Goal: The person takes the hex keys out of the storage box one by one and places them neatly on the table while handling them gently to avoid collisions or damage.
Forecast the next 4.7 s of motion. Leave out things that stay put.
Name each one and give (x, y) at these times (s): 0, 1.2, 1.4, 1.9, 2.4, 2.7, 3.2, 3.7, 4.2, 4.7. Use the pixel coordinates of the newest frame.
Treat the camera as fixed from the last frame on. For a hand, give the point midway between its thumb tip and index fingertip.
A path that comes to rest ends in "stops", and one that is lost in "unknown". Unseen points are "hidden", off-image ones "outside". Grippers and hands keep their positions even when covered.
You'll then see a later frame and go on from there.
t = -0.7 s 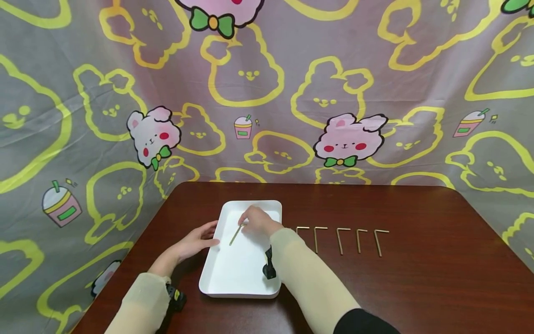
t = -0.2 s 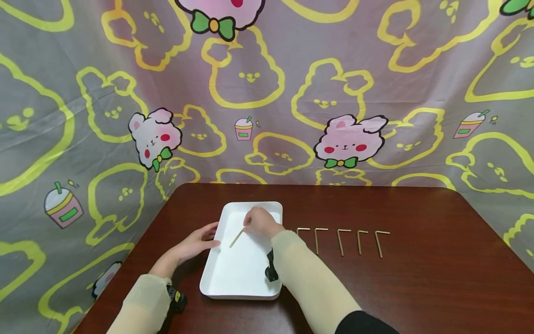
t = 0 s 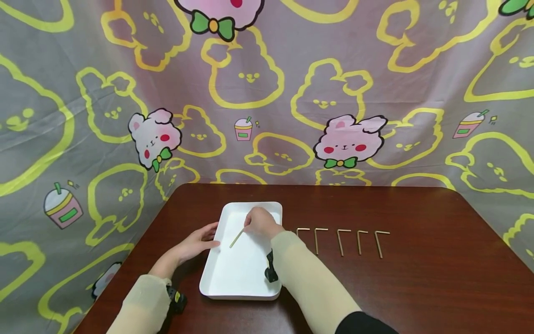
gold L-shaped hex key: (239, 237) (242, 239) (242, 239) (240, 237) (247, 228) (253, 224) (265, 221) (289, 222) (322, 216) (364, 222)
right hand: (245, 231) (247, 232) (247, 233) (246, 229) (253, 220) (258, 216) (270, 213) (292, 213) (327, 207) (370, 214)

